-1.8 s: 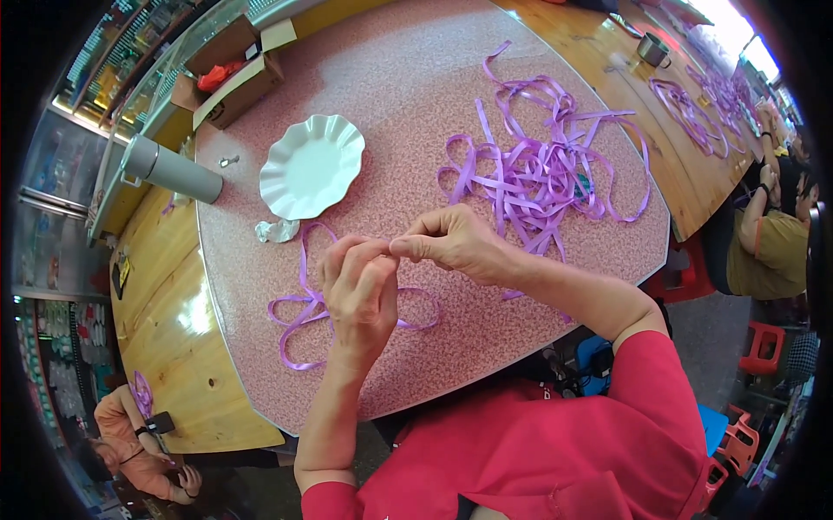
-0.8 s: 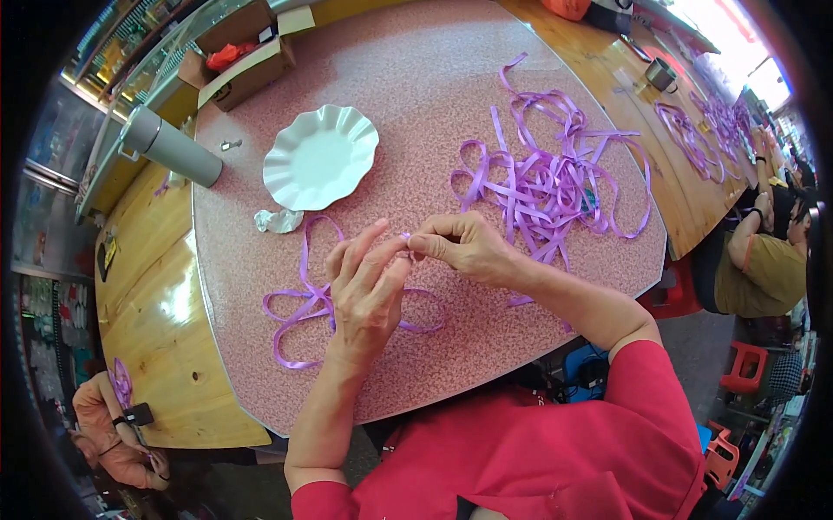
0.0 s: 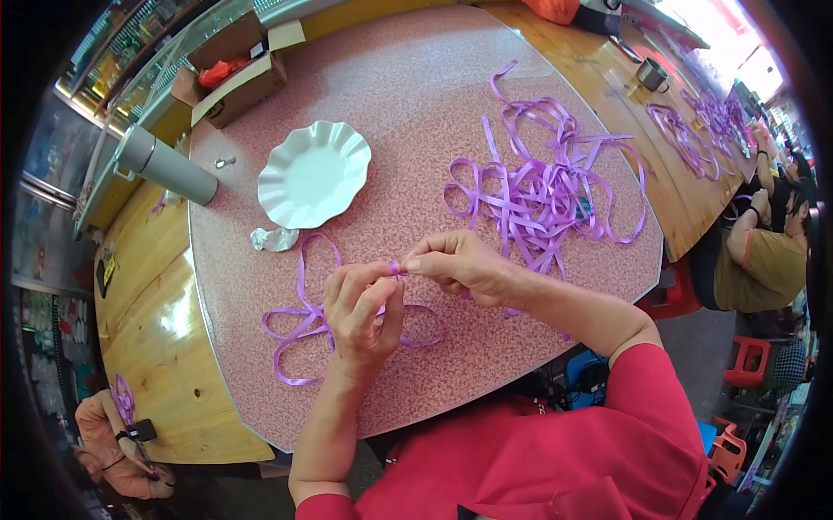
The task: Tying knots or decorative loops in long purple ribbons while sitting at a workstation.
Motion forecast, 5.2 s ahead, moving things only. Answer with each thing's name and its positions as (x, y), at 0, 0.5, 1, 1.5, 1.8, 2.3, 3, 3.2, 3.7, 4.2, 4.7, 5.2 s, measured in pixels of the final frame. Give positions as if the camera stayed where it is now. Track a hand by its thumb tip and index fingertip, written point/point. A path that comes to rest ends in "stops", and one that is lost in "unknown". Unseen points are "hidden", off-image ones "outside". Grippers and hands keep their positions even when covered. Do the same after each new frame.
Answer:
left hand: (398, 284)/(396, 282) (397, 280)/(391, 273) (383, 271)/(381, 261) (396, 274)/(377, 239) (395, 273)/(370, 239) (392, 270)/(362, 238) (400, 272)/(393, 268) stops

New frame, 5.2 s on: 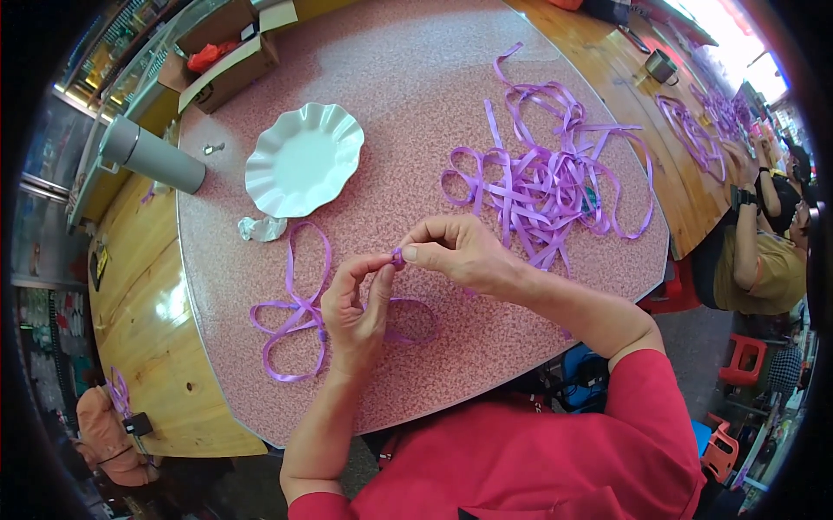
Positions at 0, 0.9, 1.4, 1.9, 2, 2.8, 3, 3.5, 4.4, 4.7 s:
long purple satin ribbon: (398, 257) (425, 258) (421, 260) (424, 258) (427, 255) (423, 273) (395, 284) (396, 259) (396, 253) (518, 162)
left hand: (390, 272)/(384, 261) (393, 275)/(391, 268) (389, 272)/(388, 270) (389, 276)/(390, 271) (390, 277)/(390, 270) (389, 277)/(403, 288) (376, 279)/(388, 295) (366, 269)/(382, 261) (323, 259)/(343, 271) (492, 215)/(503, 194)
right hand: (403, 254)/(399, 257) (408, 271)/(405, 264) (410, 275)/(402, 260) (410, 275)/(402, 270) (409, 272)/(400, 261) (414, 289)/(401, 273) (415, 285)/(409, 271) (420, 260)/(416, 251) (415, 257)/(417, 250) (567, 67)/(525, 64)

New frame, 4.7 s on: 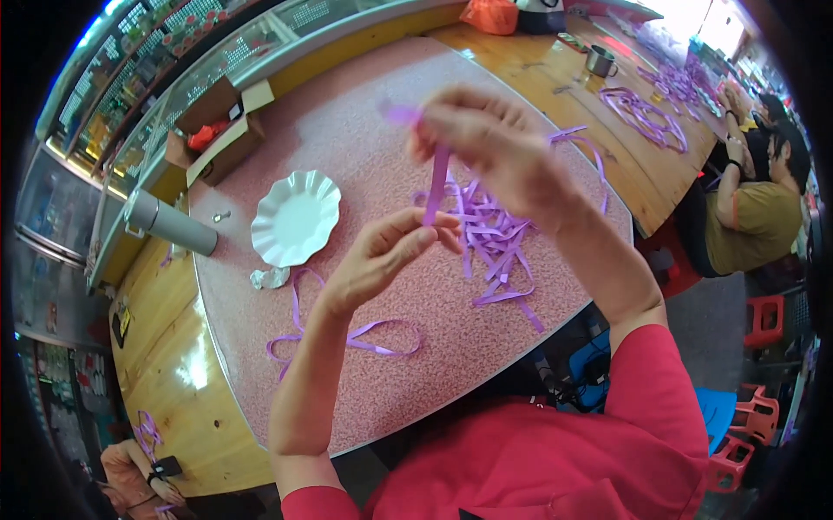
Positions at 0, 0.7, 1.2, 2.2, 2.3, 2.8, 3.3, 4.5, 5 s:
long purple satin ribbon: (436, 188) (458, 209) (423, 248) (369, 295) (374, 298) (386, 285) (391, 290) (363, 286) (350, 284)
left hand: (434, 232)/(447, 216) (319, 303)/(317, 305) (393, 271)/(391, 274) (345, 302)/(354, 312) (349, 302)/(356, 312) (343, 300)/(344, 298) (362, 310)/(357, 305) (370, 302)/(368, 299) (354, 301)/(352, 298)
right hand: (435, 115)/(414, 121) (596, 114)/(587, 116) (415, 243)/(395, 214) (374, 302)/(363, 287) (367, 311)/(355, 296) (373, 300)/(371, 292) (375, 303)/(372, 293) (367, 279)/(381, 294) (371, 273)/(372, 282)

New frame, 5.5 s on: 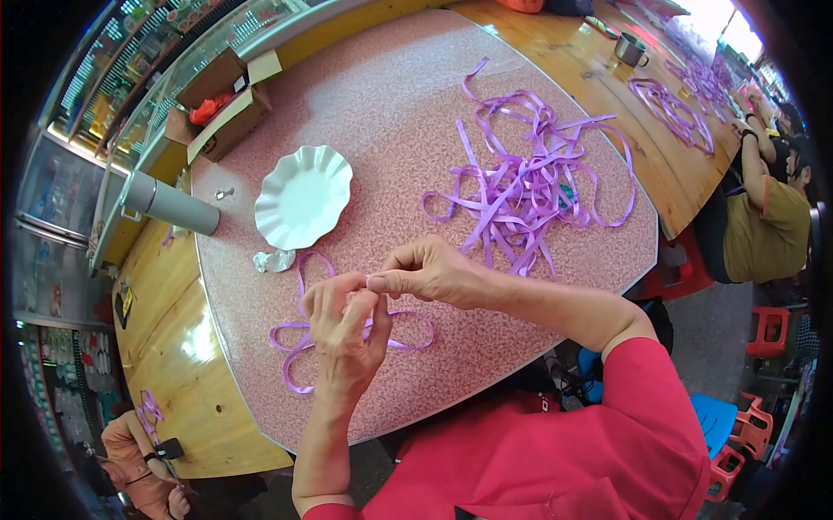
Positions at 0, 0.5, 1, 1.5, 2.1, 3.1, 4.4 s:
long purple satin ribbon: (367, 285) (369, 275) (375, 277) (368, 297) (371, 285) (369, 279) (397, 272)
left hand: (377, 301)/(372, 296) (375, 295)/(369, 291) (380, 300)/(382, 296) (356, 295)/(361, 288) (369, 292)/(368, 285) (370, 286)/(357, 283) (371, 293)/(363, 290)
right hand: (373, 282)/(377, 288) (377, 280)/(374, 280) (383, 283)/(376, 283) (385, 303)/(374, 292) (383, 291)/(380, 282) (379, 275)/(374, 280) (387, 286)/(381, 273)

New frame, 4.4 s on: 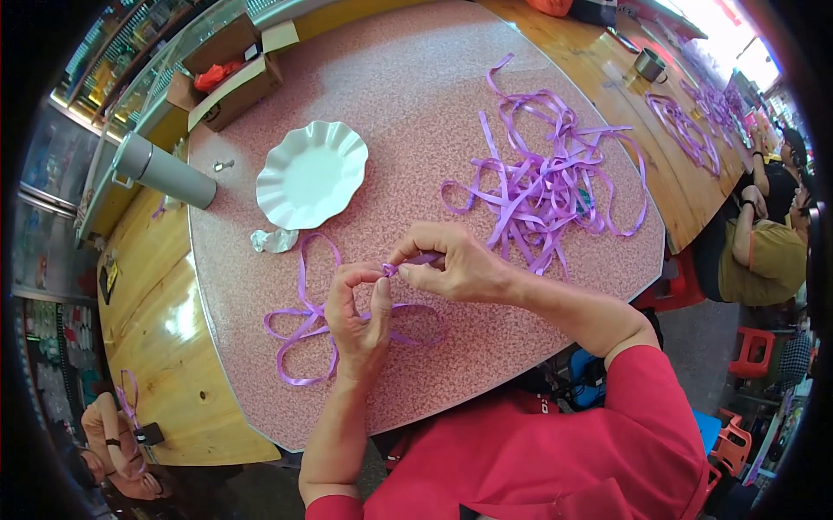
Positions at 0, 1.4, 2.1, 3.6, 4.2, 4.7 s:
long purple satin ribbon: (414, 261) (429, 256) (382, 313) (446, 236) (444, 315) (425, 308)
left hand: (383, 281)/(375, 278) (388, 277)/(385, 276) (374, 319)/(373, 316) (316, 349)/(312, 352) (426, 320)/(429, 278) (424, 316)/(421, 280)
right hand: (404, 275)/(396, 260) (404, 272)/(399, 263) (398, 309)/(403, 300) (558, 167)/(556, 153) (440, 314)/(436, 305) (433, 310)/(433, 308)

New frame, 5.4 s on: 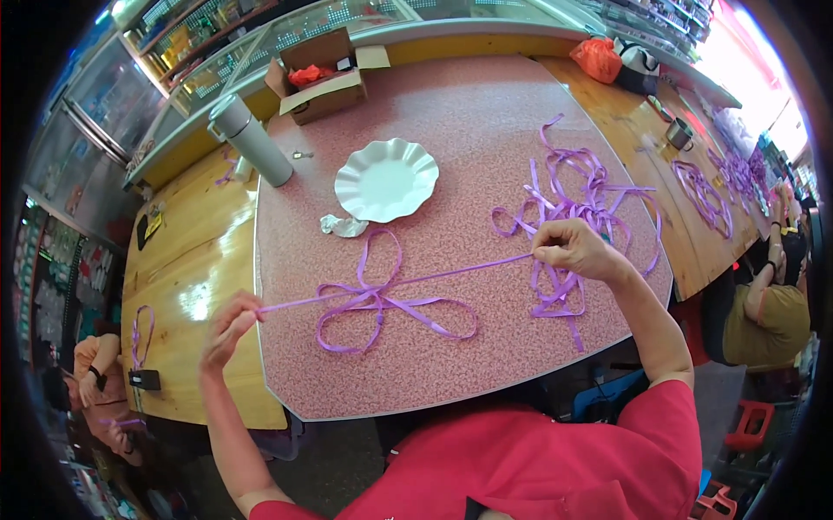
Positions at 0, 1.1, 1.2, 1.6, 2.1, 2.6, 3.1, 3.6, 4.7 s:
long purple satin ribbon: (416, 279) (430, 278) (424, 280) (432, 278) (466, 247) (477, 280) (484, 276) (482, 296) (480, 296)
left hand: (258, 316)/(263, 322) (496, 313)/(516, 301) (509, 278)/(539, 270) (505, 250)/(533, 234) (340, 248)/(361, 229) (295, 256)/(316, 243) (463, 295)/(470, 311) (461, 288)/(466, 282) (450, 280)/(451, 270)
right hand: (535, 256)/(537, 258) (550, 255)/(540, 241) (541, 262)/(534, 248) (520, 279)/(522, 259) (636, 244)/(627, 231) (674, 228)/(664, 217) (473, 285)/(460, 275) (472, 274)/(466, 268) (467, 275)/(459, 268)

